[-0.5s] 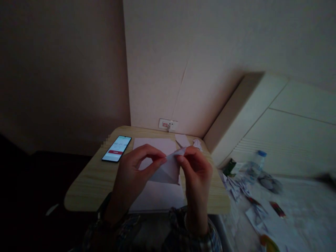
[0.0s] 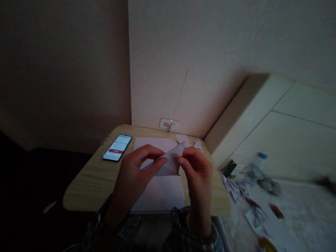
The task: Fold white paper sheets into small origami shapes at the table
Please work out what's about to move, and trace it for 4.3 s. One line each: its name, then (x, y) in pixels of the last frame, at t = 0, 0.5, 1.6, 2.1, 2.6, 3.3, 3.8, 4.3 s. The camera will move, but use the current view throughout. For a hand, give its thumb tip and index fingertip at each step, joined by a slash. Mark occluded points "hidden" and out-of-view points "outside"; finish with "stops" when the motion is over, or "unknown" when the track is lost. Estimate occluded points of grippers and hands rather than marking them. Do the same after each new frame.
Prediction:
folded white origami paper: (171, 162) (157, 150) (160, 158) (158, 162) (158, 164) (156, 166) stops
left hand: (167, 160)/(167, 161) (152, 145)/(153, 146) (160, 149)/(162, 145) (164, 151)/(161, 148) (157, 145)/(158, 147) (143, 139)/(149, 146) (142, 138)/(147, 145) (140, 139)/(148, 144)
right hand: (178, 156)/(178, 157) (168, 155)/(168, 161) (170, 155)/(174, 171) (170, 157)/(171, 170) (170, 158)/(172, 172) (167, 159)/(168, 175) stops

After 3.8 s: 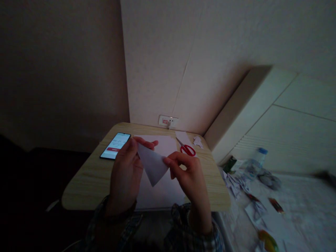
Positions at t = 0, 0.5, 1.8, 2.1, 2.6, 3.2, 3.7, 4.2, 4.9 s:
folded white origami paper: (152, 164) (151, 163) (154, 157) (156, 157) (164, 170) (165, 171) (172, 163) (179, 159) (177, 143)
left hand: (137, 135)/(144, 142) (136, 136)/(144, 141) (152, 141)/(158, 143) (155, 146)/(159, 152) (171, 158)/(175, 162) (171, 158)/(178, 156) (166, 158)/(173, 160) (157, 155)/(163, 157) (167, 163)/(167, 154)
right hand: (164, 157)/(165, 173) (164, 156)/(165, 171) (168, 154)/(170, 169) (166, 154)/(165, 156) (170, 153)/(171, 158) (173, 153)/(174, 159) (189, 149)/(190, 154) (199, 149)/(200, 154) (207, 147)/(206, 150)

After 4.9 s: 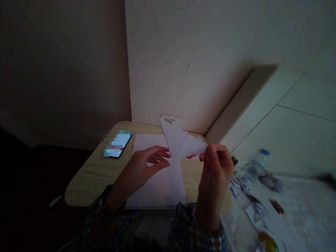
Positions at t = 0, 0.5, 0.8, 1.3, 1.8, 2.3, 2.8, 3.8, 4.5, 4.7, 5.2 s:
folded white origami paper: (180, 142) (170, 138) (171, 146) (171, 149) (171, 150) (171, 150) (169, 156) (168, 157) (169, 157) (169, 157) (171, 155)
left hand: (170, 161)/(170, 153) (156, 145)/(156, 149) (156, 147)/(156, 147) (153, 144)/(154, 152) (154, 145)/(157, 151) (159, 148)/(159, 146) (158, 149)/(159, 144) (157, 146)/(155, 147) (157, 149)/(156, 144) (156, 150)/(158, 143) (162, 151)/(159, 144)
right hand: (210, 147)/(210, 150) (179, 153)/(180, 152) (177, 152)/(178, 152) (179, 153)/(181, 156) (179, 152)/(180, 152) (179, 151)/(181, 150) (181, 150)/(186, 155) (180, 151)/(184, 156) (181, 151)/(185, 155) (182, 151)/(185, 154) (184, 147)/(186, 149)

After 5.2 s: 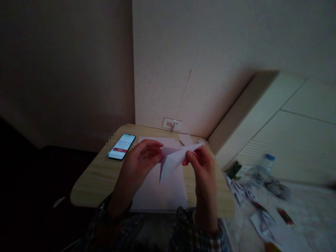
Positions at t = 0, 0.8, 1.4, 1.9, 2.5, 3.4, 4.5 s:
folded white origami paper: (173, 158) (161, 143) (168, 144) (163, 145) (160, 146) (177, 156) (178, 161)
left hand: (164, 154)/(161, 147) (167, 154)/(166, 143) (172, 156)/(172, 145) (157, 148)/(154, 133) (159, 149)/(155, 142) (169, 156)/(171, 153) (174, 165)/(160, 131)
right hand: (186, 150)/(188, 152) (170, 153)/(165, 148) (175, 154)/(171, 151) (182, 151)/(179, 152) (191, 149)/(185, 156) (175, 155)/(174, 154) (183, 155)/(186, 148)

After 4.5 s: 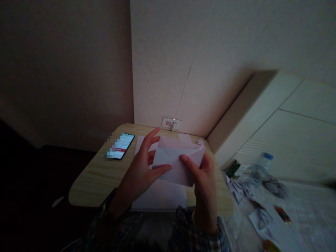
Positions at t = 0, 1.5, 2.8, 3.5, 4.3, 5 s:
folded white origami paper: (176, 160) (168, 151) (173, 158) (164, 151) (167, 150) (171, 149)
right hand: (182, 154)/(185, 148) (180, 153)/(178, 152) (179, 158)/(174, 159) (183, 151)/(180, 150) (178, 153)/(177, 159) (186, 150)/(182, 151)

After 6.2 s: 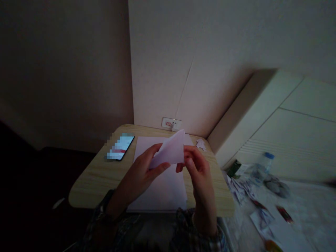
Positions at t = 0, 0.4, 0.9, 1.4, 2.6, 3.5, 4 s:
folded white origami paper: (171, 151) (171, 151) (169, 159) (171, 167) (170, 161) (170, 173) (168, 166)
left hand: (170, 159)/(167, 148) (166, 155)/(168, 147) (162, 154)/(166, 155) (165, 160)/(160, 171) (162, 157)/(166, 151) (169, 165)/(168, 173) (160, 156)/(165, 161)
right hand: (183, 156)/(180, 151) (180, 158)/(188, 145) (178, 156)/(177, 150) (181, 157)/(184, 152) (181, 155)/(179, 168) (173, 159)/(171, 163) (174, 162)/(176, 170)

